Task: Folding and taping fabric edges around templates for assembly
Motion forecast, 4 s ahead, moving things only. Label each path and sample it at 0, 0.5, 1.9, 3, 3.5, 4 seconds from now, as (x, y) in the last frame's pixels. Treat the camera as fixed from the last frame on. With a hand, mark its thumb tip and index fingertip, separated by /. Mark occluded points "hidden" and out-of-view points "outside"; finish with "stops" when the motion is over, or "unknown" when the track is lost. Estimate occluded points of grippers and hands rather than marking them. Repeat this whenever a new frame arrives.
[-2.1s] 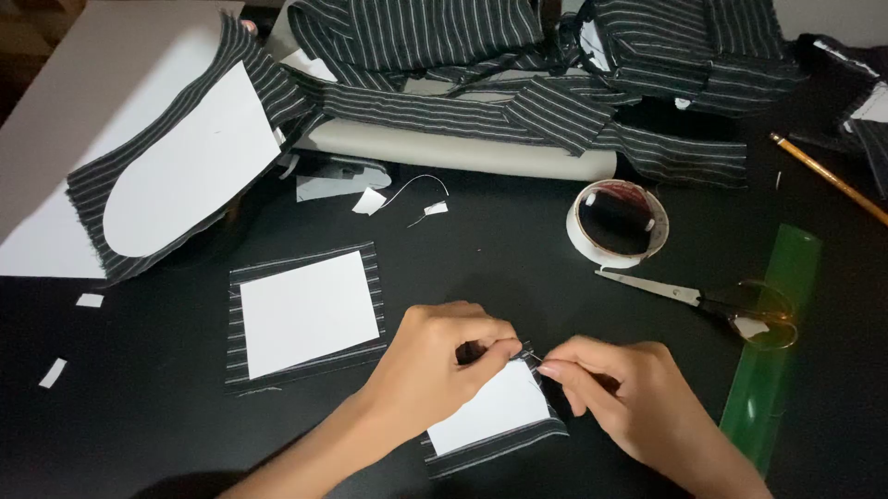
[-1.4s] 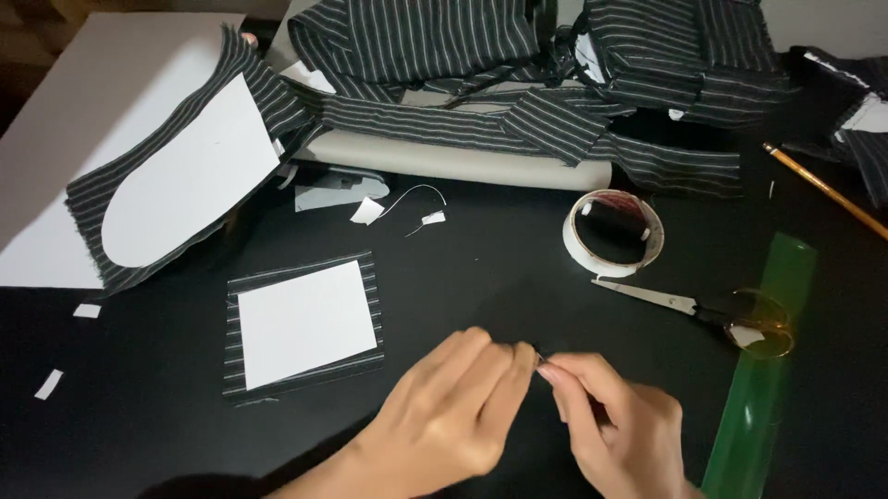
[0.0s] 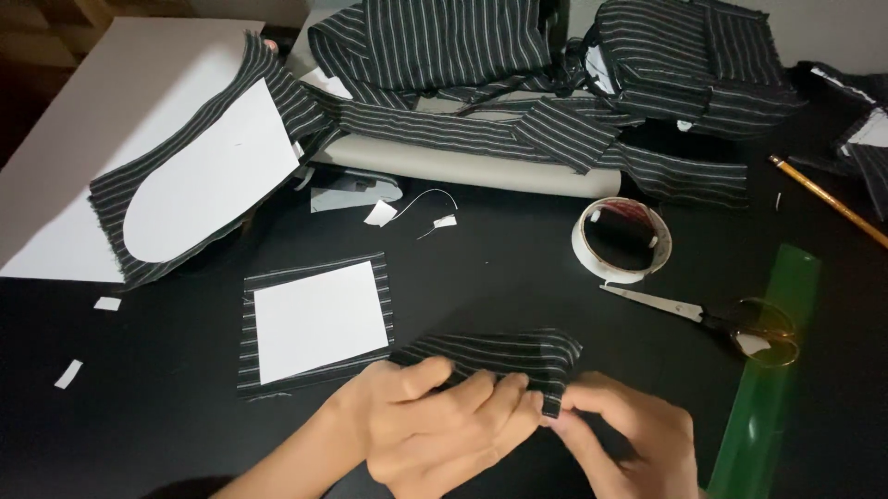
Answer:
pinstriped fabric piece with rectangular white template: (497, 360) (509, 363) (584, 171) (605, 280) (601, 281) (607, 264)
left hand: (541, 407)/(523, 402) (527, 387)/(520, 386) (612, 142)/(619, 139) (670, 162)/(665, 171) (650, 153)/(654, 171) (652, 159)/(660, 159)
right hand: (549, 407)/(545, 411) (560, 390)/(551, 379) (614, 151)/(593, 135) outside outside unknown

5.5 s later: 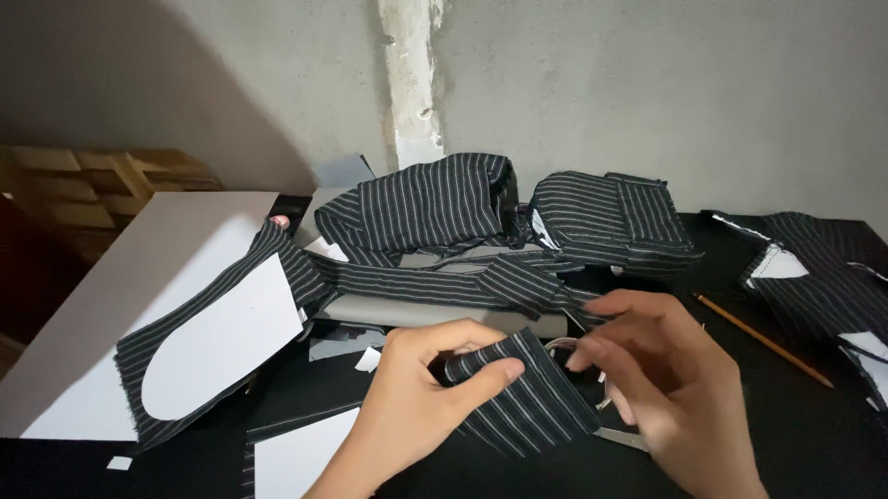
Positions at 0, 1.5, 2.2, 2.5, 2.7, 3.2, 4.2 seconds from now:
pinstriped fabric piece with rectangular white template: (519, 394) (475, 384) (485, 394) (488, 410) stops
sewing needle with dark thread: hidden (509, 390) (532, 358) (534, 356) (531, 357) (529, 366) (530, 364)
left hand: (521, 361)/(519, 363) (507, 338)/(477, 273) (518, 351)/(501, 309) (516, 352)/(511, 334) (513, 348)/(510, 338) (502, 351)/(510, 344) (502, 347)/(512, 344)
right hand: (589, 347)/(581, 312) (521, 395)/(520, 401) (543, 369)/(554, 408) (541, 370)/(542, 402) (539, 371)/(544, 404) (535, 378)/(557, 417) (540, 379)/(565, 420)

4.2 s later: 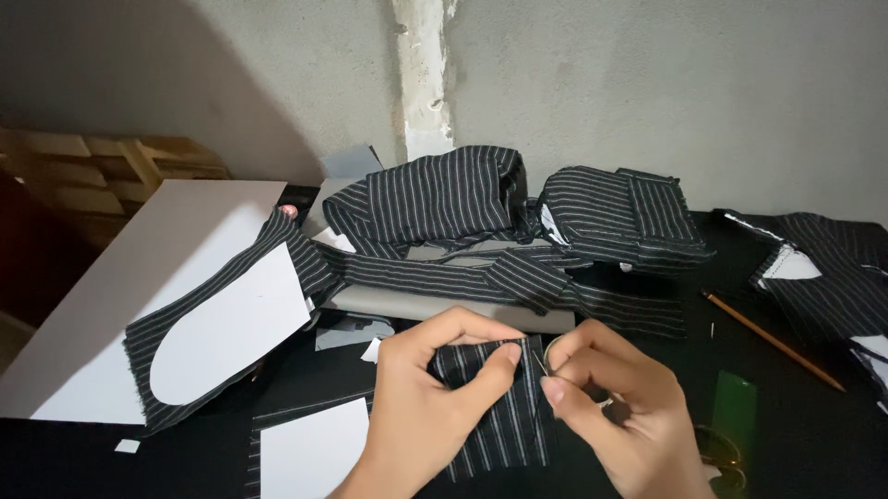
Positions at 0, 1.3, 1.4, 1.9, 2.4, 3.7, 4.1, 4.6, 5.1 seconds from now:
pinstriped fabric piece with rectangular white template: (497, 413) (496, 387) (501, 387) (561, 381) (511, 376) (509, 423) (512, 435) (536, 432) (540, 438)
sewing needle with dark thread: (540, 363) (544, 359) (538, 356) hidden hidden hidden hidden hidden (568, 350)
left hand: (513, 345)/(522, 342) (532, 360)/(537, 358) (518, 350)/(523, 340) (542, 404)/(554, 386) (561, 461)/(584, 420) (502, 338)/(521, 316) (512, 359)/(502, 321) (540, 364)/(508, 363) (549, 372)/(527, 367)
right hand: (550, 379)/(575, 420) (559, 365)/(566, 412) (548, 385)/(567, 421) (559, 391)/(566, 420) (585, 405)/(571, 390) unknown

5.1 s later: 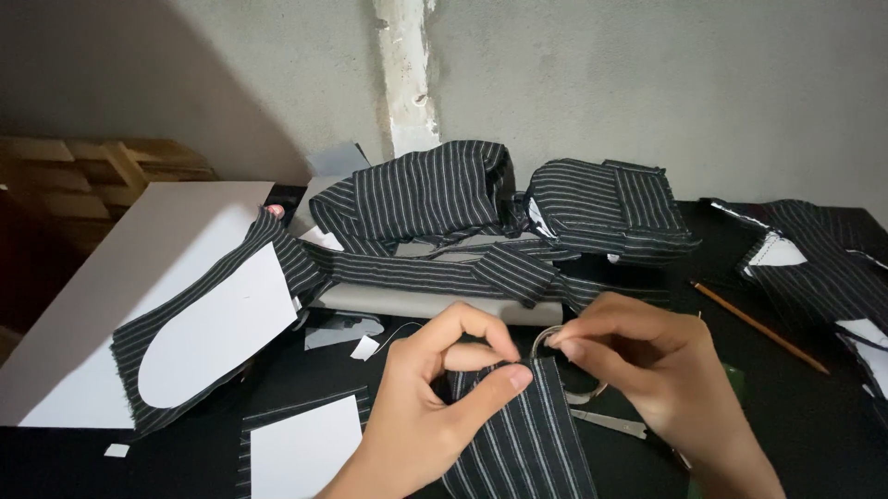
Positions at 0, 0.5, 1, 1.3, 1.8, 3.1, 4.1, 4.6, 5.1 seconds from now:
pinstriped fabric piece with rectangular white template: (519, 432) (510, 412) (512, 403) (502, 409) (501, 393) (518, 394) (517, 405) (519, 404) (499, 394)
left hand: (528, 366)/(506, 362) (518, 349)/(524, 342) (505, 346)/(496, 311) (508, 345)/(499, 302) (482, 317)/(478, 290) (497, 336)/(501, 362) (501, 343)/(505, 357) (511, 350)/(513, 350) (498, 344)/(504, 336)
right hand: (564, 345)/(551, 344) (548, 380)/(572, 408) (544, 370)/(554, 392) (532, 379)/(551, 402) (532, 366)/(540, 382) (557, 334)/(550, 338) (543, 337)/(543, 371) (539, 331)/(531, 332) (593, 327)/(581, 314)

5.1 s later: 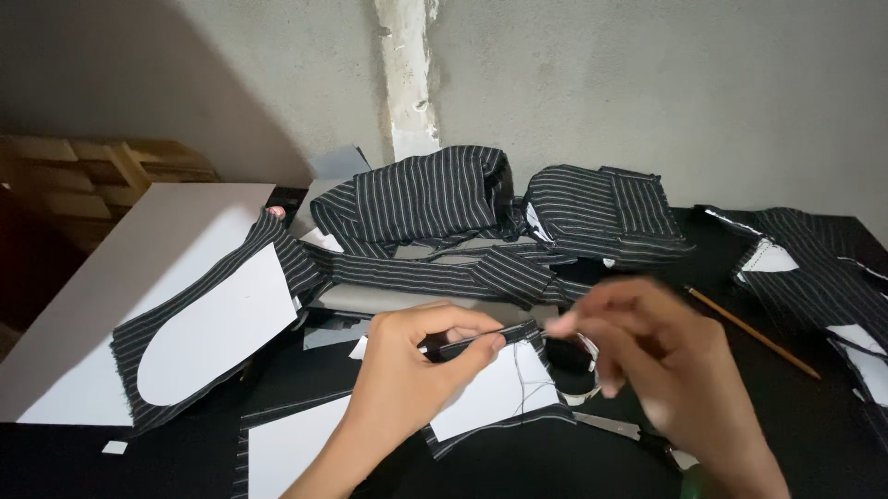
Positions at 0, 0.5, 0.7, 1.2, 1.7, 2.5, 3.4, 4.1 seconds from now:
pinstriped fabric piece with rectangular white template: (497, 391) (494, 390) (498, 364) (471, 332) (506, 398) (500, 420) (505, 415) (536, 395)
sewing needle with dark thread: (541, 333) (543, 353) (535, 366) (546, 364) (558, 362) (545, 373) (544, 365) hidden
left hand: (496, 342)/(502, 335) (498, 344)/(501, 341) (506, 342)/(505, 343) (503, 384)/(518, 384) (514, 363)/(514, 357) (511, 376)/(518, 371) (513, 372)/(517, 371) (500, 448)/(519, 423)
right hand: (588, 326)/(576, 314) (565, 360)/(560, 375) (559, 375)/(546, 368) (550, 390)/(566, 415) (575, 373)/(569, 362) (561, 379)/(565, 385) (561, 372)/(563, 379) (567, 408)/(547, 401)

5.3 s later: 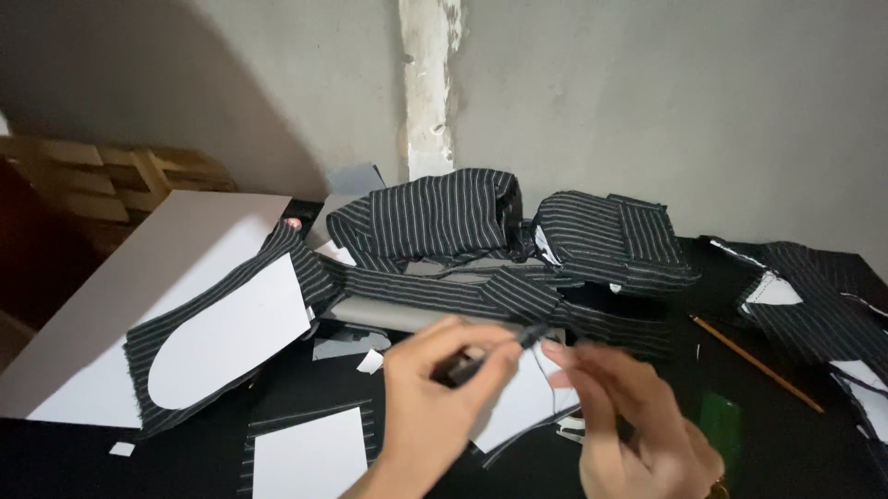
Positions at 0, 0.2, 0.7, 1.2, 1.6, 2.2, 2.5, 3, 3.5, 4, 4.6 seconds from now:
pinstriped fabric piece with rectangular white template: (520, 395) (532, 375) (521, 379) (521, 402) (508, 391) (519, 339) (483, 378) (473, 373) (470, 369) (469, 373) (477, 378)
sewing needle with dark thread: hidden hidden hidden (530, 372) (521, 376) (559, 330) (513, 365) (503, 386) stops
left hand: (513, 345)/(513, 337) (519, 358)/(538, 328) (524, 357)/(509, 319) (524, 353)/(527, 310) (515, 341)/(505, 337) (481, 345)/(506, 314) (513, 343)/(522, 305) (509, 343)/(510, 301) (502, 339)/(493, 284) (495, 335)/(457, 249) (486, 327)/(490, 321)
right hand: (582, 354)/(587, 335) (589, 350)/(579, 344) (569, 355)/(551, 350) (548, 379)/(536, 386) (533, 382)/(523, 380) (575, 343)/(571, 330) (529, 373)/(517, 369) (518, 391)/(511, 390) (515, 399)/(506, 393) (521, 392)/(512, 391) (520, 393)/(510, 389)

